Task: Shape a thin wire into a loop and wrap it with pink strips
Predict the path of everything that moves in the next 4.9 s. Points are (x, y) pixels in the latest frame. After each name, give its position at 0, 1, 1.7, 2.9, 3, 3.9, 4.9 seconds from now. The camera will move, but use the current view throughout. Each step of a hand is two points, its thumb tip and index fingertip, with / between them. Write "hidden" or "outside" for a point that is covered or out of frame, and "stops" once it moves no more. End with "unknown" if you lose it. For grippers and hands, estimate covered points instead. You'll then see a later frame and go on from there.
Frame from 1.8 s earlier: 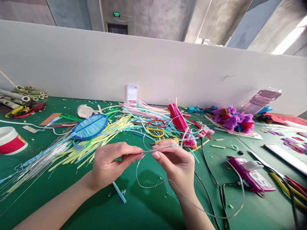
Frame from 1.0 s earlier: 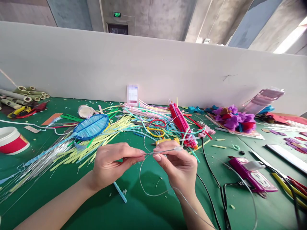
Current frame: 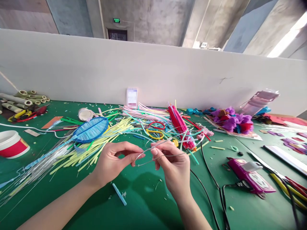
thin looped silver wire: (151, 149) (151, 137) (146, 131) (148, 140) (147, 140) (144, 140) (150, 148)
left hand: (142, 156)/(143, 154) (138, 146)/(140, 147) (133, 142)/(134, 141) (141, 152)/(141, 149) (140, 150)/(140, 147) (137, 147)/(139, 146) (140, 153)/(138, 156)
right hand: (153, 149)/(153, 151) (192, 137)/(189, 136) (193, 148)/(203, 145) (151, 141)/(148, 142) (151, 141)/(147, 141) (145, 140)/(142, 139) (153, 151)/(155, 146)

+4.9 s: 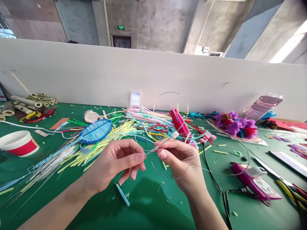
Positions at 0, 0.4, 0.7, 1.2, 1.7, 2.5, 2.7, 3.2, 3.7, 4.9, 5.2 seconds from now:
thin looped silver wire: (154, 149) (155, 147) (153, 147) (154, 152) (155, 145) (158, 151) (159, 154) (149, 132) (144, 139) (147, 142) (147, 142)
left hand: (145, 153)/(143, 156) (149, 152)/(147, 156) (147, 151)/(147, 154) (150, 156)/(149, 160) (148, 152)/(148, 155) (152, 158)/(152, 160) (154, 161)/(152, 163) (141, 143)/(140, 144) (139, 142)/(139, 143) (140, 147)/(143, 148) (140, 146)/(142, 147)
right hand: (157, 152)/(159, 147) (156, 146)/(157, 147) (155, 143)/(155, 145) (155, 149)/(155, 150) (159, 148)/(158, 142) (157, 154)/(159, 149) (160, 154)/(160, 151) (168, 135)/(166, 126) (146, 140)/(144, 137) (150, 140)/(151, 145) (150, 139)/(148, 142)

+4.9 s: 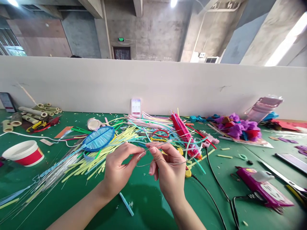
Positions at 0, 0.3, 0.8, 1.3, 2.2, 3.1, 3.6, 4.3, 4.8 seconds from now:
thin looped silver wire: (148, 149) (148, 149) (149, 150) (157, 155) (158, 155) (150, 146) (149, 141) (143, 139) (136, 139)
left hand: (142, 153)/(145, 155) (142, 153)/(144, 154) (143, 155)/(144, 155) (144, 160)/(147, 160) (143, 158)/(144, 160) (139, 153)/(137, 150) (139, 148)/(135, 145) (138, 146)/(136, 143) (132, 145)/(133, 143)
right hand: (151, 147)/(152, 152) (151, 146)/(150, 149) (150, 149)/(151, 148) (163, 152)/(168, 153) (167, 156)/(169, 149) (185, 137)/(185, 129) (184, 134)/(176, 131) (148, 150)/(142, 162) unknown

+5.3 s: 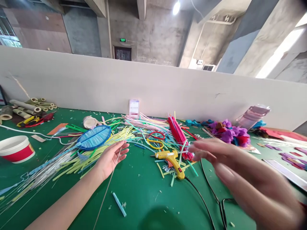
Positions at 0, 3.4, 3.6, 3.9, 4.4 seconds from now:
thin looped silver wire: (126, 137) (125, 130) (124, 129) (129, 113) (136, 100)
pale pink fuzzy strip: hidden hidden (139, 129) (131, 116) (136, 104)
left hand: (124, 143)/(126, 141) (124, 133)/(126, 137) (123, 132)/(125, 134) (130, 113)/(131, 116) (136, 101)/(136, 105)

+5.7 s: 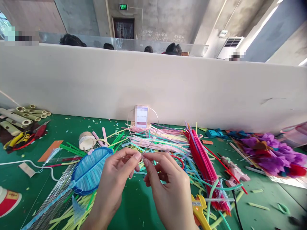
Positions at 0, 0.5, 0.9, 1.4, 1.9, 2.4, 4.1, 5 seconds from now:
thin looped silver wire: (146, 149) (147, 158) (153, 169) (152, 168) (151, 158) (149, 157) (159, 161) (145, 171)
pale pink fuzzy strip: (142, 160) (136, 205) (131, 210) (132, 208) (131, 203) (128, 207) (85, 168) (118, 214)
left hand: (140, 153)/(140, 157) (139, 162)/(137, 171) (146, 170)/(144, 177) (146, 171)/(142, 175) (146, 166)/(144, 169) (144, 163)/(147, 169) (47, 163)/(41, 158) (140, 166)/(138, 168)
right hand: (146, 162)/(140, 159) (157, 163)/(155, 157) (148, 170)/(147, 171) (148, 173)/(146, 170) (148, 167)/(150, 164) (144, 169)/(146, 163) (158, 162)/(161, 168) (143, 174)/(144, 180)

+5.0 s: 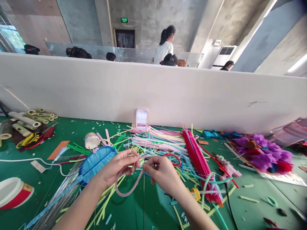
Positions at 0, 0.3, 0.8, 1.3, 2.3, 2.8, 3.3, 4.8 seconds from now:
thin looped silver wire: (145, 163) (142, 159) (140, 168) (149, 163) (151, 170) (150, 165) (142, 161) (141, 165)
pale pink fuzzy strip: (123, 195) (122, 194) (118, 202) (116, 177) (117, 179) (112, 172) (140, 184) (141, 193)
left hand: (141, 157)/(139, 160) (145, 164)/(140, 164) (143, 174)/(138, 171) (116, 165)/(115, 163) (151, 177)/(154, 166) (147, 165)/(148, 170) (139, 165)/(138, 170) (140, 171)/(138, 176)
right hand: (143, 166)/(145, 171) (140, 165)/(140, 169) (139, 171)/(137, 180) (145, 163)/(145, 172) (154, 163)/(154, 168) (153, 165)/(151, 166) (174, 169)/(171, 169) (170, 184)/(168, 174)

